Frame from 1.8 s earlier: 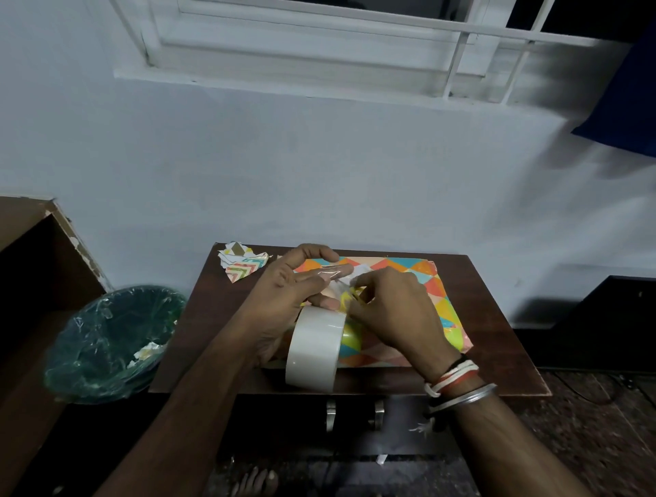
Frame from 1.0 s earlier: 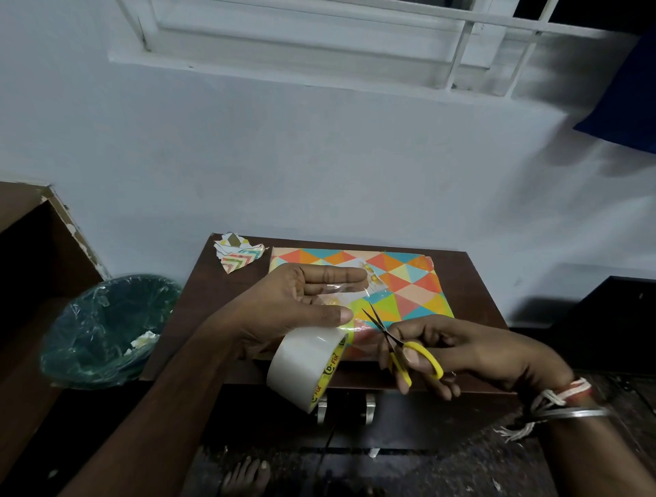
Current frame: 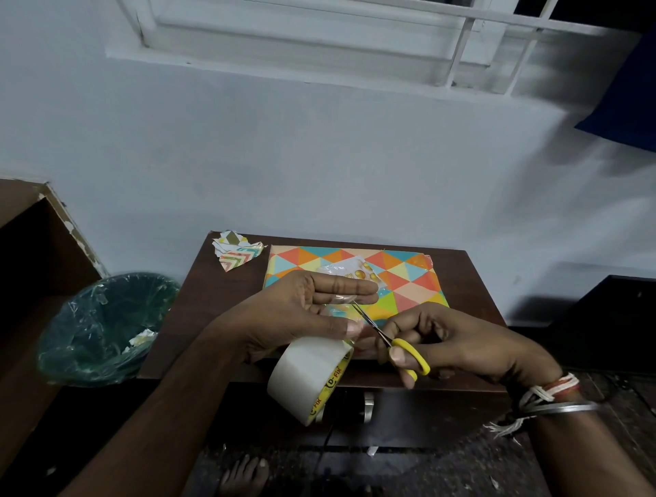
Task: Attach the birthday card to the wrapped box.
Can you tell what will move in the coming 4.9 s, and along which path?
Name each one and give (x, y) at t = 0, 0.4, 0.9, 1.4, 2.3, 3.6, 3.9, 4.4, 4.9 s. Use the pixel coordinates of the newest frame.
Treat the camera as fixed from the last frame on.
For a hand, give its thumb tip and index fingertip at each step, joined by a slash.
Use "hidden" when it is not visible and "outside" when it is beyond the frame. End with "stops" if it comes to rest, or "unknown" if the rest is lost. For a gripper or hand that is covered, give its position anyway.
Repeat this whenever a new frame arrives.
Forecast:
roll of clear tape with yellow core: (310, 378) (311, 382) (311, 388) (311, 362) (319, 363) (346, 309) (345, 310) (351, 314) (355, 316)
yellow-handled scissors: (393, 343) (397, 344) (388, 338) (417, 289) hidden hidden hidden hidden hidden
left hand: (351, 334)/(373, 293) (355, 336)/(377, 294) (359, 341)/(382, 294) (349, 319)/(353, 252) (353, 317)/(355, 250) (363, 264)/(339, 205) (362, 264)/(342, 208) (373, 268)/(355, 214) (377, 268)/(356, 224)
right hand: (387, 357)/(386, 362) (390, 355)/(384, 361) (380, 354)/(383, 360) (416, 297)/(428, 298) (365, 262)/(384, 238) (379, 250)/(375, 251) (378, 254)/(370, 255) (376, 256)/(367, 259) (371, 253)/(377, 257)

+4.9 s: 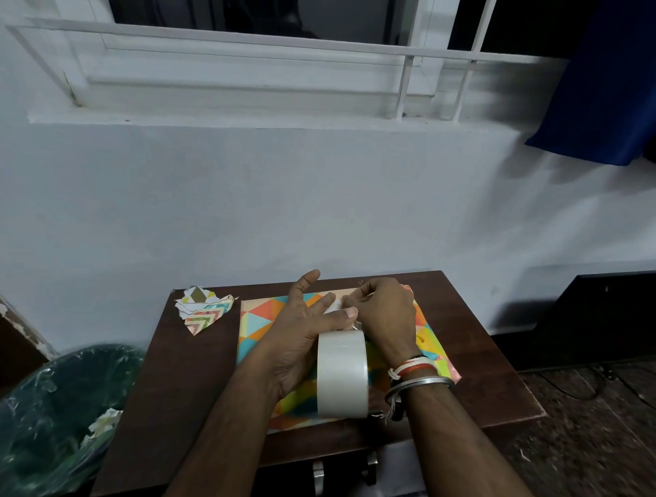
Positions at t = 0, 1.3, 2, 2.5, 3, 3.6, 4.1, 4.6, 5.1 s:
roll of clear tape with yellow core: (342, 374) (340, 376) (319, 372) (295, 371) (320, 386) (324, 376) (333, 331) (349, 334) (338, 339)
left hand: (358, 318)/(329, 268) (355, 323)/(319, 269) (339, 317)/(297, 250) (313, 314)/(275, 254) (344, 339)/(314, 256) (352, 328)/(331, 270) (351, 311)/(339, 295) (353, 313)/(349, 291) (344, 301)/(350, 292)
right hand: (349, 294)/(356, 297) (362, 287)/(358, 287) (364, 301)/(362, 297) (386, 326)/(389, 313) (327, 295)/(314, 300) (334, 285)/(332, 293) (343, 263)/(339, 265) (357, 270)/(356, 270) (357, 267)/(351, 270)

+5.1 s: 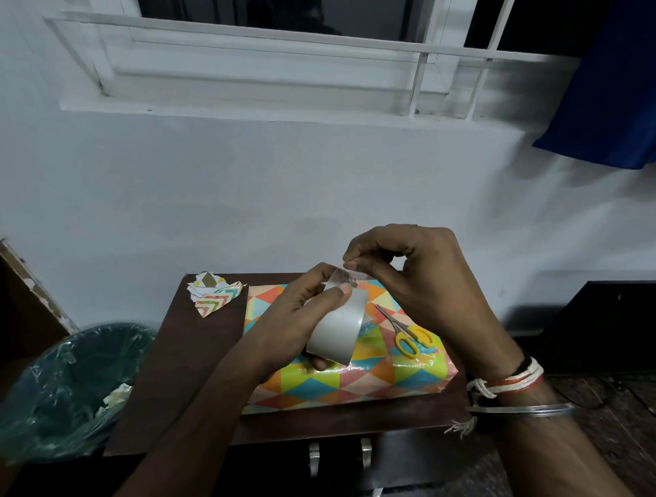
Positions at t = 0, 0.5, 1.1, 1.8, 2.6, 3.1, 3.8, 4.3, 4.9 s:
roll of clear tape with yellow core: (337, 325) (345, 321) (354, 331) (358, 332) (345, 268) (448, 269) (433, 279) stops
yellow-handled scissors: (405, 332) (405, 332) (405, 332) (405, 332) (405, 332) (405, 332) (405, 332) (425, 320) (432, 293)
left hand: (345, 288)/(352, 282) (358, 298)/(362, 281) (368, 325)/(344, 267) (369, 332)/(338, 269) (351, 256)/(305, 241) (374, 278)/(357, 259) (362, 278)/(353, 267) (392, 356)/(356, 287) (380, 382)/(355, 289)
right hand: (358, 256)/(352, 259) (365, 252)/(358, 253) (348, 281)/(343, 280) (349, 280)/(354, 277) (356, 251)/(347, 251) (461, 289)/(453, 274) (411, 290)/(413, 280) (428, 317)/(418, 303) (438, 299)/(435, 283)

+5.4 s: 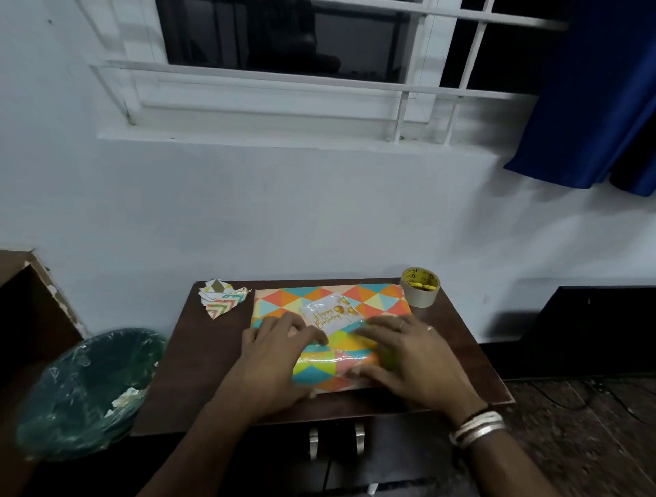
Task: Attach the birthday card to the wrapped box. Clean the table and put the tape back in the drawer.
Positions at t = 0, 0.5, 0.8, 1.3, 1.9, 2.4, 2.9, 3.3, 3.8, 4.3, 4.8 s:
colorful wrapped gift box with birthday card: (332, 334) (332, 293) (332, 286) (344, 301) stops
bunch of patterned paper scraps: (221, 298) (221, 298) (221, 298) (224, 295) (215, 304) (120, 356) (125, 398) stops
dark cabinet door with metal handle: (261, 453) (261, 453) (261, 453) (261, 453) (261, 453) (261, 453) (261, 453) (261, 453) (261, 453) (238, 459) (228, 450)
dark cabinet door with metal handle: (405, 446) (405, 446) (405, 446) (405, 446) (405, 446) (405, 446) (405, 446) (405, 446) (405, 446) (422, 425) (511, 489)
left hand: (320, 384)/(327, 333) (299, 317)/(307, 290) (300, 312)/(308, 283) (206, 284)/(203, 279) (199, 295)/(196, 292) (97, 350)/(96, 348) (96, 394)/(86, 398) (94, 388)/(98, 380) (265, 473)/(251, 488) (326, 431)/(313, 449) (327, 430)/(302, 436)
right hand: (358, 361)/(358, 329) (346, 311)/(345, 289) (350, 308)/(345, 281) (284, 290)/(278, 271) (218, 300)/(221, 297) (119, 331)/(123, 331) (120, 374)/(128, 368) (118, 353)/(112, 348) (326, 469)/(317, 463) (367, 428)/(382, 445) outside

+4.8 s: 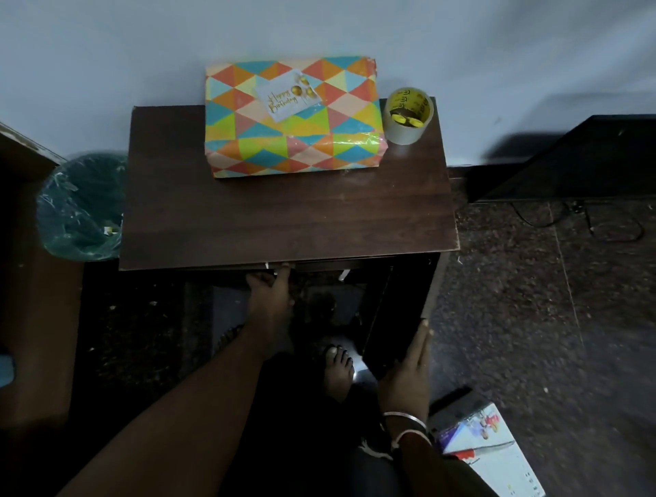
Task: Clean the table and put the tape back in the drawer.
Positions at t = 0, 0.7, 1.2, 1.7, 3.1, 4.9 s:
dark cabinet door with metal handle: (210, 272) (208, 285) (176, 340) (125, 356) (138, 326) (138, 326)
dark cabinet door with metal handle: (422, 313) (438, 323) stops
left hand: (285, 266)/(267, 267) (280, 291)/(253, 303) (212, 389)/(181, 372) (149, 364)/(108, 343) (264, 161)/(218, 161) unknown
right hand: (391, 369)/(426, 325) (389, 340)/(403, 293) (279, 339)/(269, 296) (264, 318)/(246, 273) (400, 138)/(397, 112) unknown

